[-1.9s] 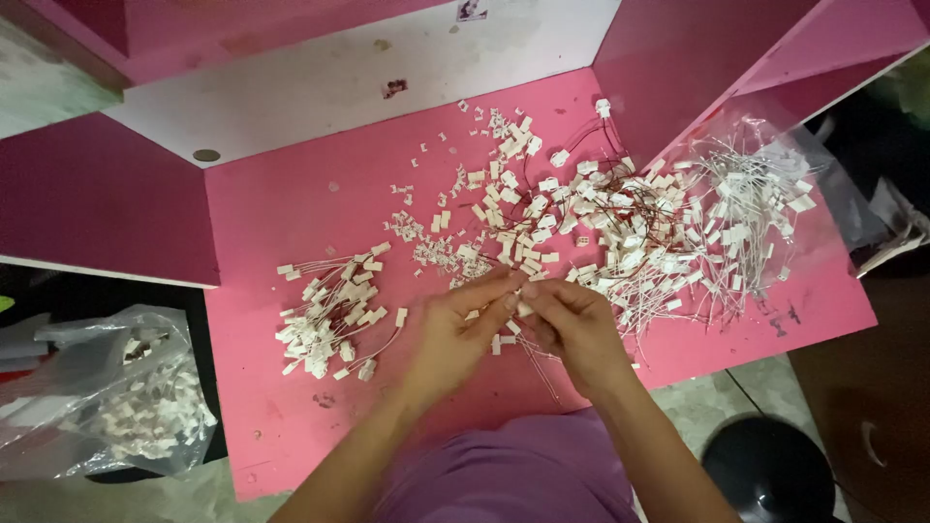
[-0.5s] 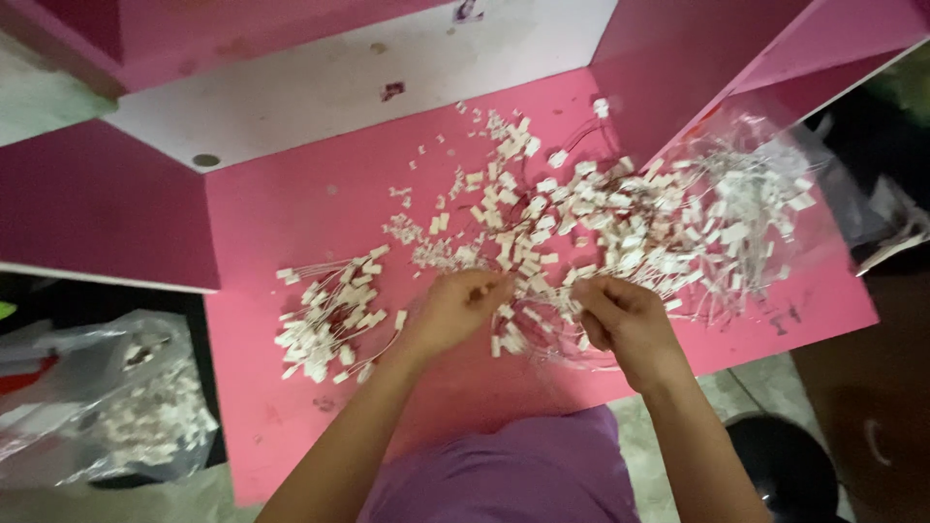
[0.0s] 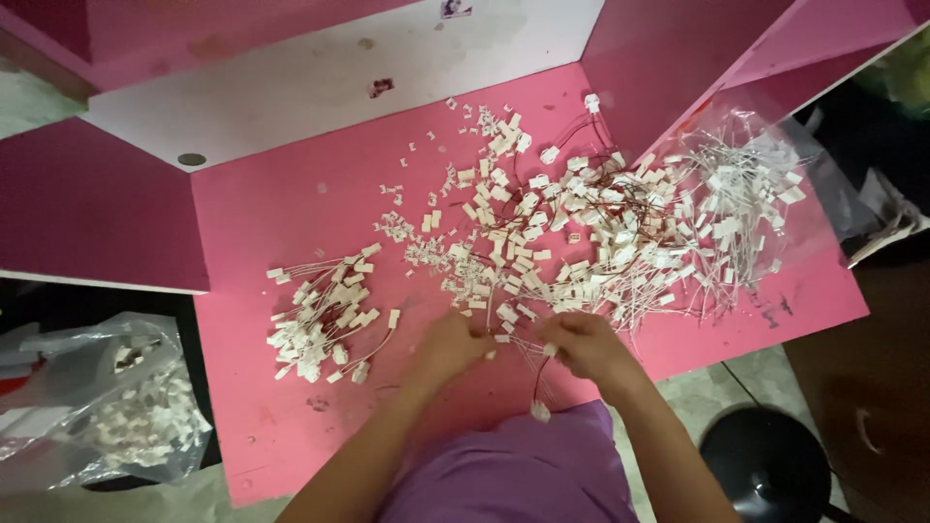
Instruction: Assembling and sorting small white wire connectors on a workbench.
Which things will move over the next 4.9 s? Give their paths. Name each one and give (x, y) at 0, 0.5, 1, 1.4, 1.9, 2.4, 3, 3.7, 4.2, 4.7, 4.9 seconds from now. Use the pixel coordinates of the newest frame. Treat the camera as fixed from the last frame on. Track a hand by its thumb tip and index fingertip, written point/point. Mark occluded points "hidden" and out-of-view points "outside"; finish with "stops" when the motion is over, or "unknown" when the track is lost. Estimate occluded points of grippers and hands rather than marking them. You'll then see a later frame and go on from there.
white plug with red and black wires: (541, 400) (540, 410) (528, 378) (515, 378) (543, 363) (548, 416) (536, 385) (536, 356) (498, 357) (502, 353) (532, 316)
white connector with white wires: (490, 320) (492, 308) (491, 302) (490, 353) (480, 345) (502, 336) (482, 358) (530, 301) (462, 383) (457, 393) (459, 397)
left hand: (493, 343)/(492, 331) (497, 317)/(503, 325) (499, 325)/(482, 321) (491, 298)/(477, 312) (480, 336)/(470, 332) (502, 305)/(502, 309) (515, 285)/(515, 275) (534, 307)/(521, 313) (517, 297)/(513, 306) (517, 317)/(509, 326) (523, 323)/(515, 332)
right hand: (540, 331)/(533, 337) (534, 332)/(529, 339) (550, 310)/(550, 305) (504, 336)/(497, 324) (554, 301)/(548, 305) (523, 339)/(512, 319) (547, 308)/(534, 289) (561, 277)/(552, 271) (572, 270)/(555, 270) (567, 277)/(552, 292) (556, 281)/(547, 280)

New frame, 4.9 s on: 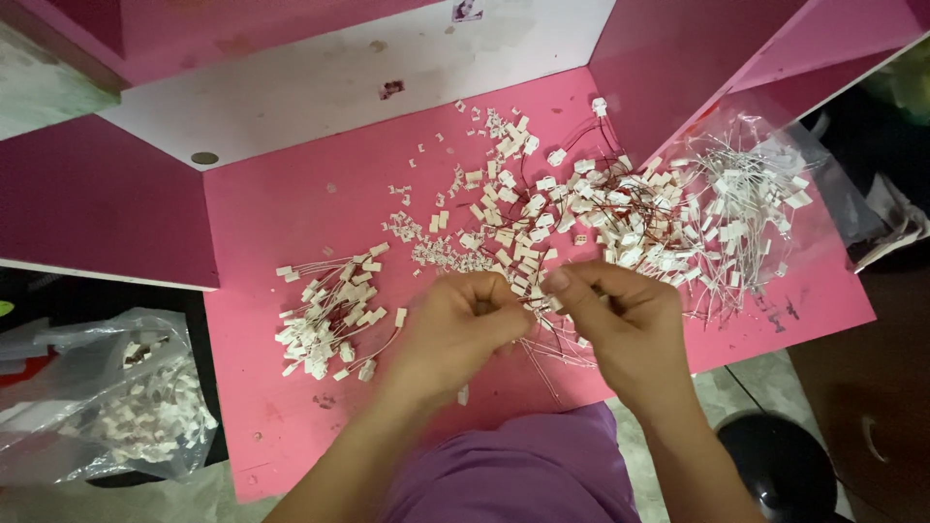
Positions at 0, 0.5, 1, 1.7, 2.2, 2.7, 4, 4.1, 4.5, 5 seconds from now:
white plug with red and black wires: (535, 314) (506, 352) (522, 316) (544, 292) (485, 344) (499, 347) (525, 293) (523, 292) (399, 293) hidden
white connector with white wires: (464, 392) (464, 388) (494, 344) (526, 296) (457, 337) (503, 311) hidden hidden (419, 287) hidden
left hand: (526, 321)/(518, 330) (528, 315)/(523, 324) (518, 304)/(514, 311) (450, 269)/(453, 261) (486, 265)/(493, 254) (518, 286)/(524, 266) (526, 301)/(519, 284) (523, 298)/(517, 282) (407, 297)/(405, 280) (484, 320)/(490, 299)
right hand: (559, 280)/(550, 279) (534, 289)/(526, 294) (532, 280)/(527, 295) (569, 264)/(557, 276) (511, 278)/(501, 293) (532, 280)/(527, 286) (540, 270)/(546, 284) (537, 268)/(544, 284) (565, 272)/(555, 274) (528, 331)/(533, 334)

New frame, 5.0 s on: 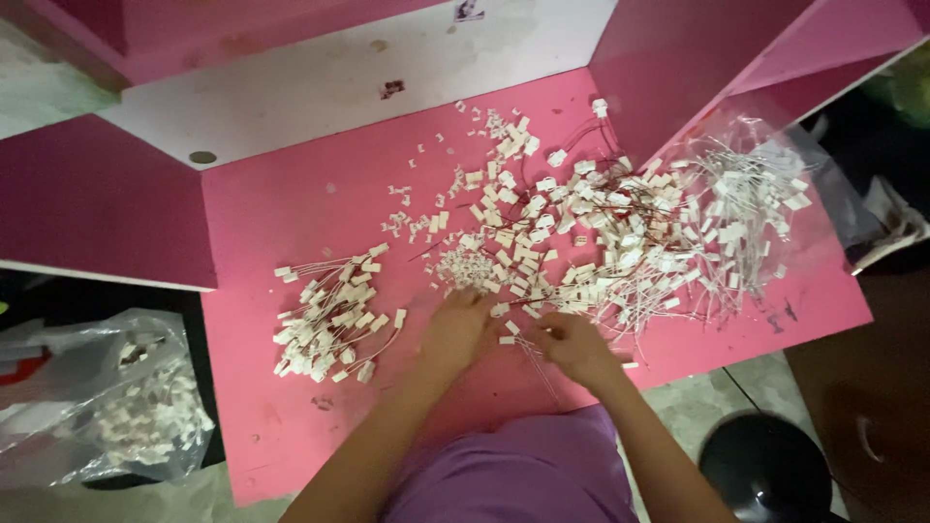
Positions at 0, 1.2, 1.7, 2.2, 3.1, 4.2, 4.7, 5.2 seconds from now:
white plug with red and black wires: (501, 309) (497, 328) (500, 370) (481, 391) (453, 397) (448, 394) (461, 398) (523, 327)
small white connector housing: hidden hidden (537, 297) (538, 301) (548, 325) (544, 319) (539, 308) (539, 308)
left hand: (484, 322)/(490, 300) (489, 272)/(502, 271) (523, 305)/(533, 303) (521, 312)/(537, 316) (508, 326)/(514, 340) (512, 337)/(506, 350) (520, 325)/(513, 342) (521, 322)/(510, 333)
right hand: (529, 333)/(533, 336) (498, 354)/(495, 362) (553, 286)/(542, 284) (549, 295)/(540, 293) (564, 309)/(545, 294) (562, 317)/(532, 304) (529, 319)/(514, 290) (530, 318)/(517, 287)

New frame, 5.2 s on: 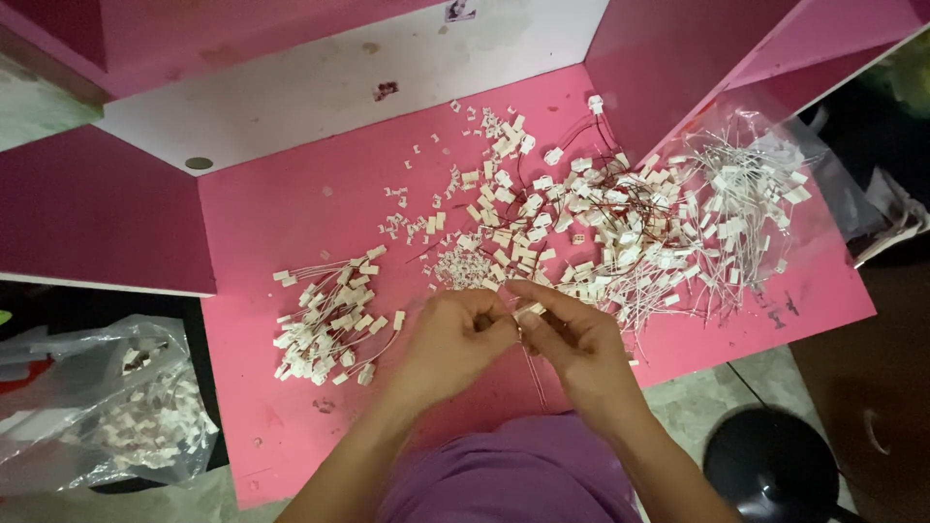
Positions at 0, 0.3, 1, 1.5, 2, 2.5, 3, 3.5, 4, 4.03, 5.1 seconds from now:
white plug with red and black wires: (517, 328) (484, 298) (489, 347) (506, 301) (517, 308) (524, 305) (526, 302) (525, 306) (509, 394) (513, 388) (471, 401)
white connector with white wires: hidden (515, 341) (515, 341) (515, 341) (515, 341) (515, 341) (515, 341) (515, 341) (515, 341) (515, 341) (504, 312)
small white connector housing: (533, 309) (553, 296) (546, 302) (541, 305) (529, 307) (533, 300) (534, 298) (533, 302) (549, 357) (555, 358) (518, 352)
left hand: (515, 323)/(505, 334) (458, 290)/(463, 293) (459, 312)/(455, 301) (488, 296)/(489, 280) (517, 309)/(529, 290) (524, 308)/(531, 287) (519, 307)/(524, 286) (524, 313)/(526, 294) (491, 345)/(495, 331) (491, 344)/(493, 331) (492, 319)/(494, 320)
right hand: (524, 320)/(511, 288) (565, 296)/(553, 286) (547, 317)/(535, 318) (549, 303)/(543, 298) (546, 300)/(539, 298) (553, 292)/(550, 291) (554, 291)/(549, 292) (546, 294)/(543, 298) (541, 346)/(535, 335) (547, 346)/(540, 332) (511, 334)/(500, 331)

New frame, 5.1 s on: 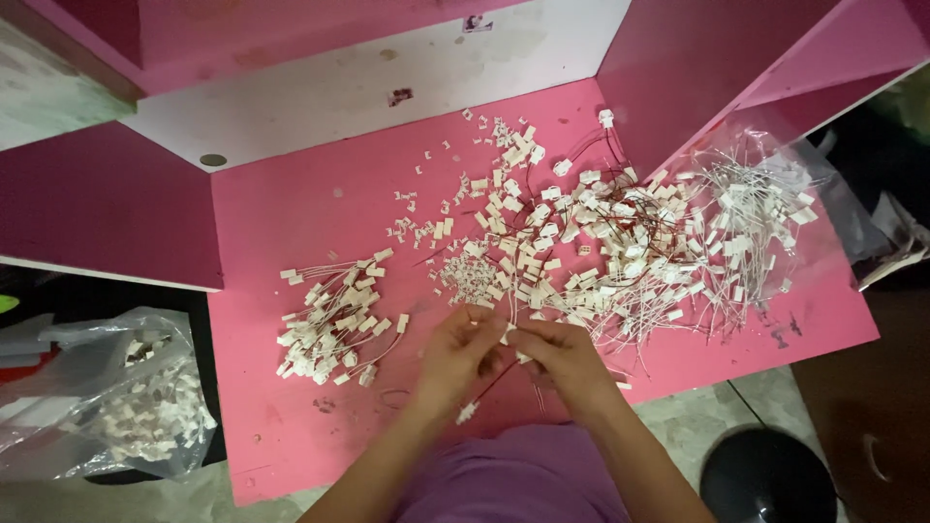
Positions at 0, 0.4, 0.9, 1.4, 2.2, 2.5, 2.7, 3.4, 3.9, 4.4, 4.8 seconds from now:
white plug with red and black wires: (475, 404) (502, 424) (494, 358) (496, 385) (479, 390) (521, 332) (522, 329) (521, 334) (521, 330) (512, 376) (507, 367)
white connector with white wires: (511, 317) (502, 298) (511, 318) (486, 380) (510, 331) (417, 425) (423, 423) (435, 424) (467, 406) (490, 392) (479, 375)
small white connector housing: (523, 357) (524, 377) (558, 327) (560, 322) (549, 320) (540, 323) (539, 316) hidden hidden (543, 342) (531, 336)
left hand: (499, 323)/(501, 325) (500, 325)/(506, 318) (517, 312)/(521, 309) (519, 326)/(525, 324) (518, 328)/(518, 336) (508, 343)/(503, 356) (510, 339)/(497, 353) (519, 330)/(507, 346) (522, 323)/(514, 337) (456, 309)/(444, 307) (460, 301)/(454, 290)
right hand: (517, 339)/(506, 336) (514, 357)/(500, 352) (554, 299)/(540, 286) (560, 294)/(549, 298) (556, 297)/(547, 307) (554, 300)/(545, 295) (556, 304)/(542, 296) (530, 316)/(517, 308) (529, 312)/(521, 300) (541, 324)/(540, 340) (531, 319)/(525, 332)

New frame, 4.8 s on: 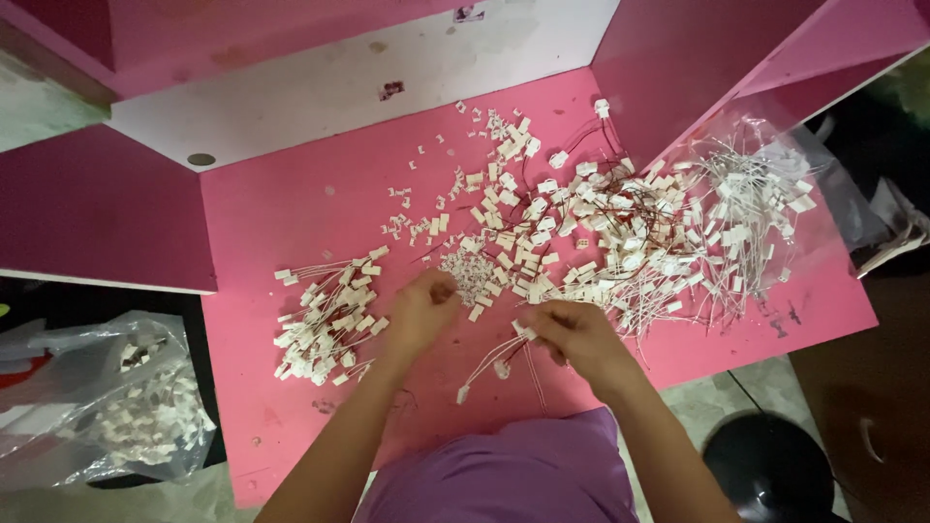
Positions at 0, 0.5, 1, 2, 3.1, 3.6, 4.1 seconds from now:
white plug with red and black wires: (504, 365) (513, 330) (512, 321) (333, 323) hidden hidden hidden
white connector with white wires: (477, 373) (450, 400) (494, 322) (327, 315) hidden hidden hidden
white plug with red and black wires: hidden hidden hidden hidden (474, 272) (507, 295) (498, 345)
small white connector housing: (527, 333) (520, 325) (523, 313) hidden hidden hidden hidden
small white connector housing: hidden hidden hidden hidden (580, 257) (563, 282) (539, 317)
left hand: (455, 299)/(449, 287) (508, 310)/(519, 290) (514, 324)/(521, 299) (337, 314)/(327, 306) (471, 262)/(477, 261) (502, 285)/(505, 276) (511, 279)/(527, 281)
right hand: (527, 315)/(522, 329) (525, 306)/(515, 310) (539, 300)/(533, 301) (527, 306)/(520, 305) (580, 244)/(579, 229) (513, 299)/(505, 308) (552, 297)/(534, 296)

